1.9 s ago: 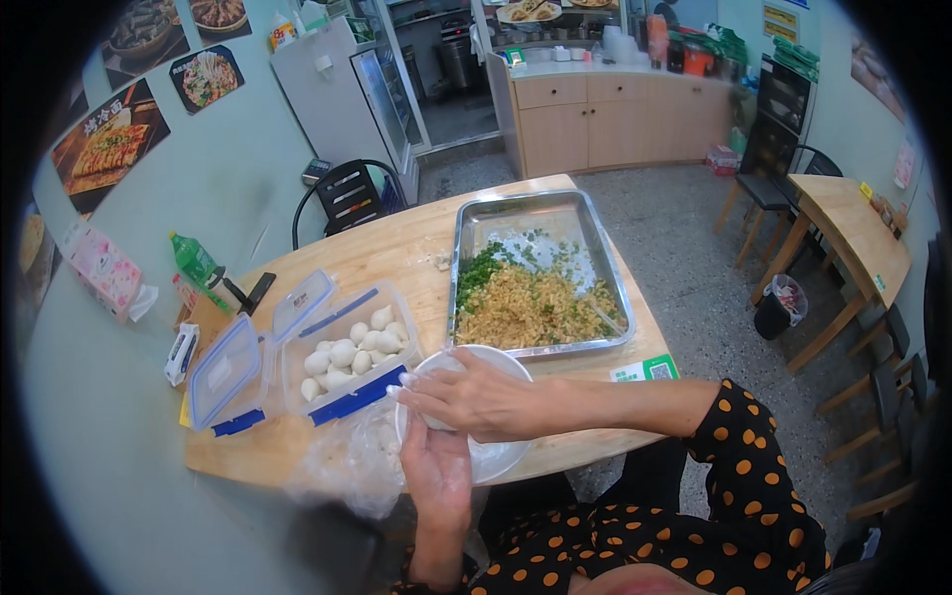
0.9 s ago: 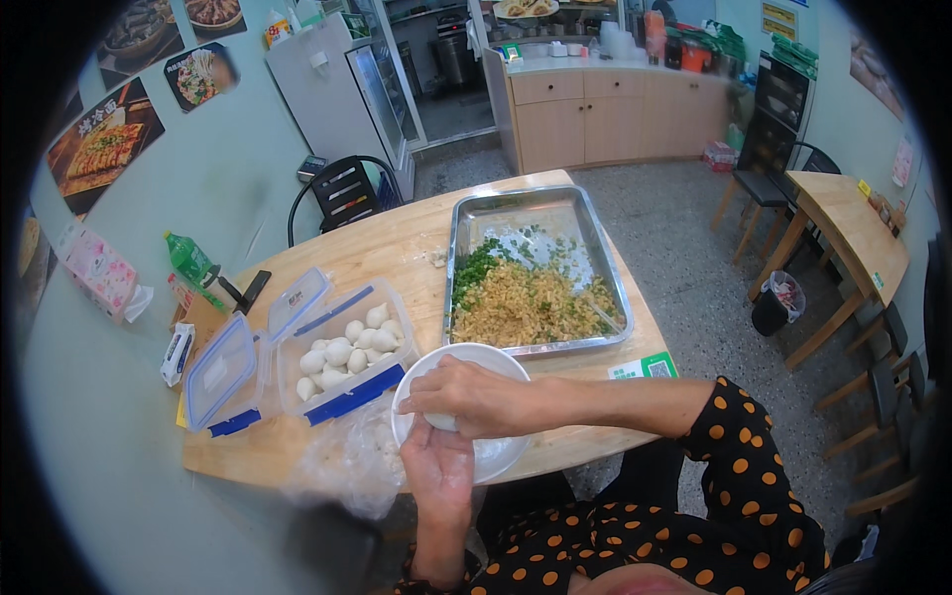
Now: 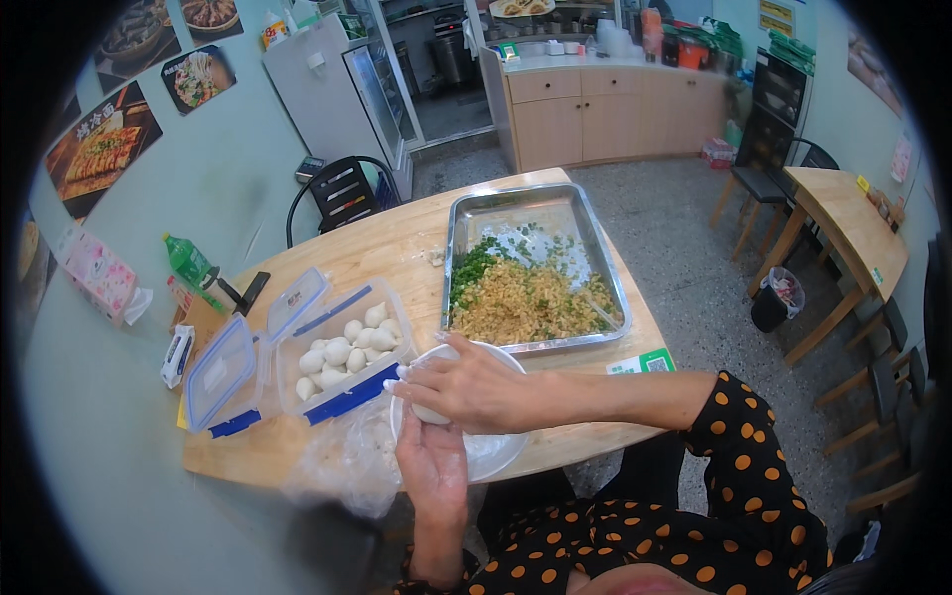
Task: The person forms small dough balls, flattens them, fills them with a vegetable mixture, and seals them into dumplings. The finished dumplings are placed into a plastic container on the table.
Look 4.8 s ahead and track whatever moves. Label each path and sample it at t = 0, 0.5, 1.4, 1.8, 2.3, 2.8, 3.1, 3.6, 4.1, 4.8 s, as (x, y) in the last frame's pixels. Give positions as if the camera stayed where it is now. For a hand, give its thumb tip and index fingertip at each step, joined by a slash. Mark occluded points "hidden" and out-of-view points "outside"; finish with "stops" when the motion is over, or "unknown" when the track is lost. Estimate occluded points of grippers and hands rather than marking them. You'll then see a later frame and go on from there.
right hand: (439, 403)/(399, 386) (437, 420)/(412, 409) (440, 421)/(418, 413) (440, 405)/(424, 393) (438, 418)/(426, 409) (435, 415)/(424, 409) (446, 417)/(412, 402) (438, 397)/(433, 390) (447, 400)/(416, 383) (431, 427)/(418, 414)

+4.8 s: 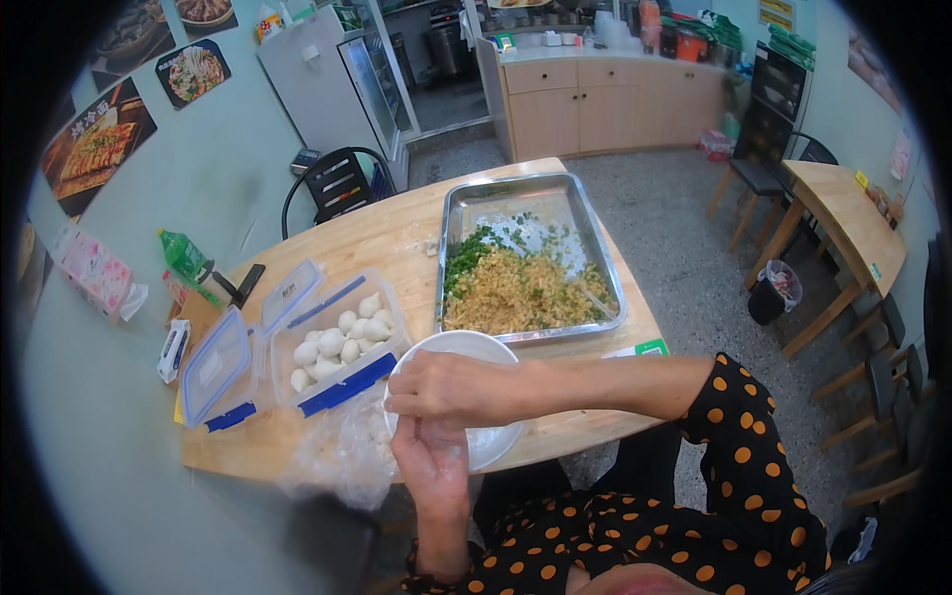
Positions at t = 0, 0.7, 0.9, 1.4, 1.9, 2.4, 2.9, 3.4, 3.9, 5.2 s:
white dough piece (dumpling): (422, 412) (427, 405) (431, 406) (427, 412) (438, 399) (449, 400) (437, 406) (436, 404) stops
left hand: (402, 403)/(414, 376) (405, 394)/(421, 365) (411, 399)/(422, 368) (401, 402)/(415, 373) (410, 396)/(419, 363) (423, 387)/(436, 359) (403, 393)/(421, 364) (414, 398)/(428, 367) (409, 401)/(422, 370) (398, 400)/(417, 369)
right hand: (424, 417)/(412, 405) (440, 392)/(411, 377) (435, 404)/(426, 398) (420, 415)/(407, 410) (449, 390)/(411, 374) (447, 397)/(412, 391) (441, 406)/(399, 393) (447, 399)/(405, 382) (440, 399)/(403, 386) (440, 392)/(407, 390)

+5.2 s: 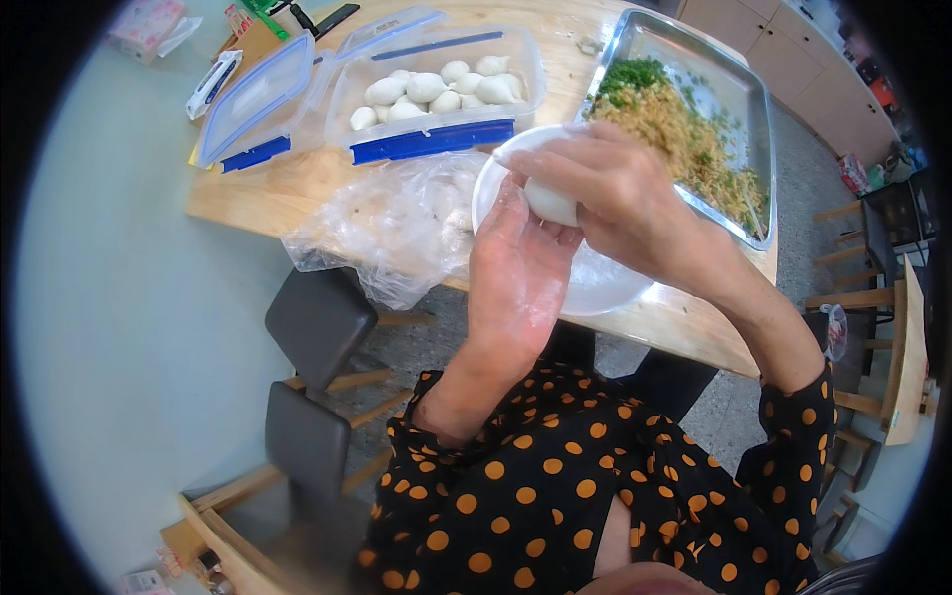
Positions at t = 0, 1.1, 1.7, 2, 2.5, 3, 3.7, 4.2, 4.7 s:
white dough piece (dumpling): (552, 199) (538, 215) (549, 198) (545, 197) (547, 187) (544, 200) (551, 180) (625, 190) (651, 122)
clear plastic spoon: (751, 217) (751, 217) (751, 217) (751, 217) (751, 217) (751, 217) (751, 217) (746, 197) (742, 183)
left hand: (511, 180)/(549, 154) (502, 189)/(528, 154) (504, 174)/(541, 147) (502, 176)/(534, 143) (497, 178)/(537, 143) (498, 178)/(533, 143) (506, 156)/(574, 162) (601, 142)/(646, 173) (654, 100)/(668, 125)
right hand: (565, 197)/(528, 173) (538, 212)/(500, 186) (564, 189)/(520, 155) (564, 190)/(520, 163) (562, 181)/(521, 149) (552, 185)/(511, 154) (798, 226)/(796, 187) (752, 251)/(747, 229) (764, 232)/(753, 213)

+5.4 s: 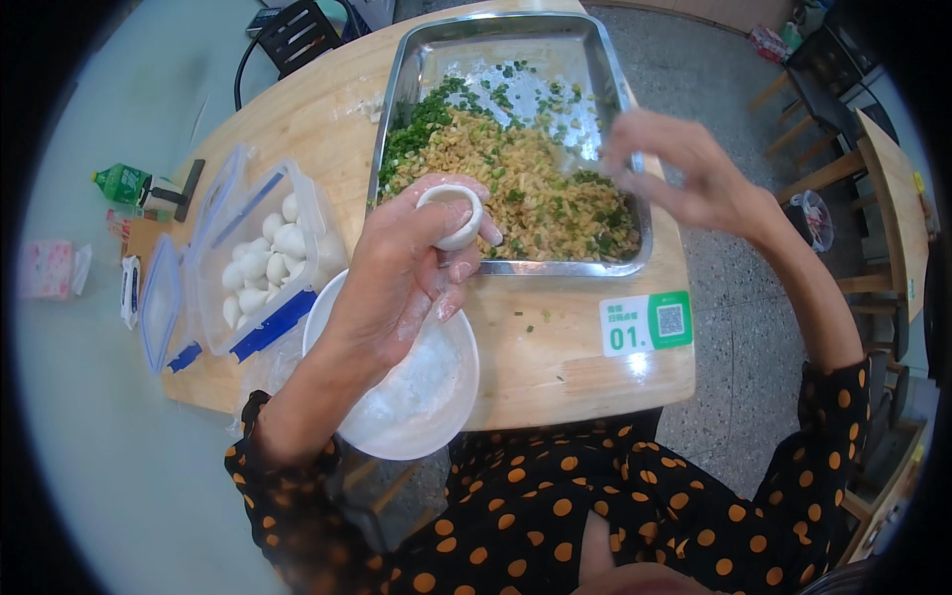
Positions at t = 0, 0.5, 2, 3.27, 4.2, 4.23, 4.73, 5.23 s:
white dough piece (dumpling): (449, 216) (427, 202) (449, 174) (534, 140) (454, 152) (455, 153) (494, 144) (543, 148)
clear plastic spoon: (586, 155) (579, 136) (577, 137) (538, 106) (559, 133) (559, 134) (586, 90) (575, 108)
left hand: (460, 202)/(480, 197) (438, 189)/(461, 176) (453, 143)/(479, 153) (550, 131)/(557, 130) (462, 146)/(480, 134) (462, 145)/(480, 133) (492, 114)/(517, 125) (556, 109)/(565, 128)
right hand: (623, 183)/(618, 170) (585, 89)/(573, 97) (595, 82)/(576, 95) (544, 66)/(539, 80) (574, 85)/(556, 99) (576, 86)/(558, 100) (656, 52)/(628, 61) (596, 63)/(582, 76)

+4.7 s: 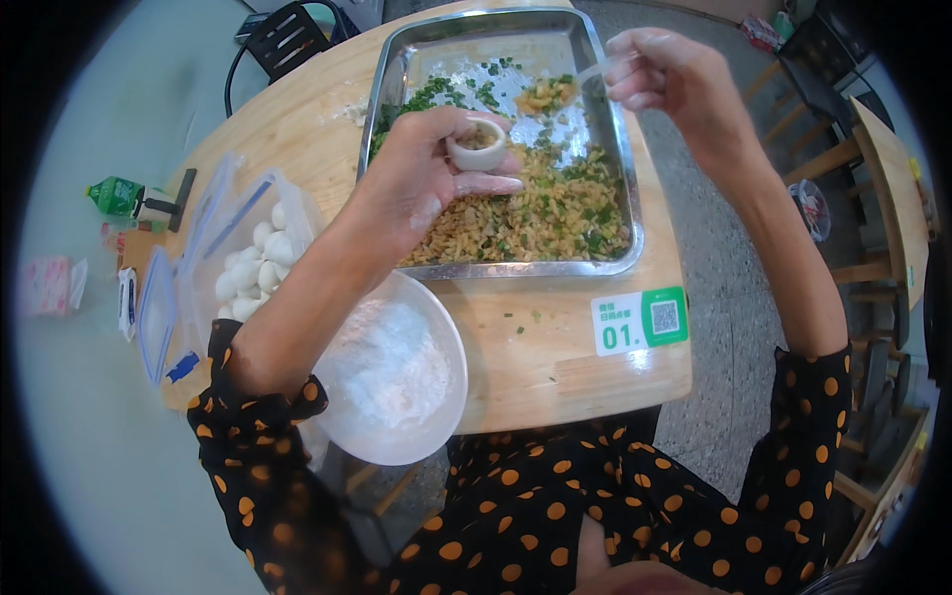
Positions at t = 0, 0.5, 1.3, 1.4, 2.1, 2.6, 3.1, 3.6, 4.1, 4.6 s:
white dough piece (dumpling): (478, 144) (527, 146) (483, 148) (485, 146) (498, 154) (513, 166) (496, 154) (508, 162) (512, 172) (497, 169)
clear plastic spoon: (570, 85) (554, 103) (575, 173) (588, 188) (617, 245) (617, 245) (617, 245) (617, 245) (617, 245) hidden
left hand: (472, 114)/(500, 123) (538, 106)/(549, 124) (487, 140)/(508, 125) (489, 139)/(511, 126) (495, 144)/(527, 135) (515, 155)/(540, 131) (543, 196)/(528, 129) (549, 204)/(535, 130) (554, 221)/(546, 146) (549, 214)/(548, 169)
right hand: (641, 42)/(612, 53) (575, 56)/(561, 70) (620, 202)/(612, 194) (630, 231)/(618, 218) (636, 252)/(622, 237) (540, 137)/(530, 128) (568, 134)/(511, 135) (548, 116)/(531, 108) (537, 121)/(532, 107) (584, 165)/(501, 125)

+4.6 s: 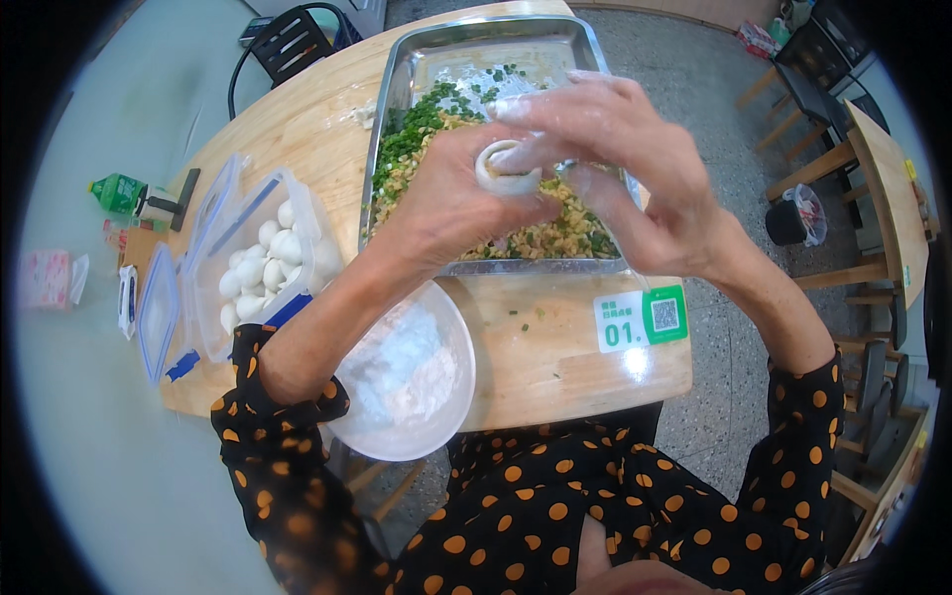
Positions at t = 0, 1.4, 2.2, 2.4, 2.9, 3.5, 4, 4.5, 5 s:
white dough piece (dumpling): (507, 168) (308, 398) (332, 451) (343, 446) (333, 455) (337, 461) (345, 456) (350, 433) (349, 443)
left hand: (554, 212)/(554, 170) (367, 396)/(341, 351) (373, 435)/(349, 418) (381, 430)/(356, 408) (370, 432)/(344, 409) (379, 441)/(357, 422) (382, 441)/(364, 422) (380, 435)/(358, 420) (395, 449)/(371, 421)
right hand: (589, 164)/(515, 124) (349, 393)/(273, 421) (356, 447)/(313, 465) (366, 445)/(314, 460) (364, 462)/(295, 478) (365, 463)/(293, 480) (363, 453)/(301, 465) (334, 437)/(282, 450) (370, 432)/(356, 438)

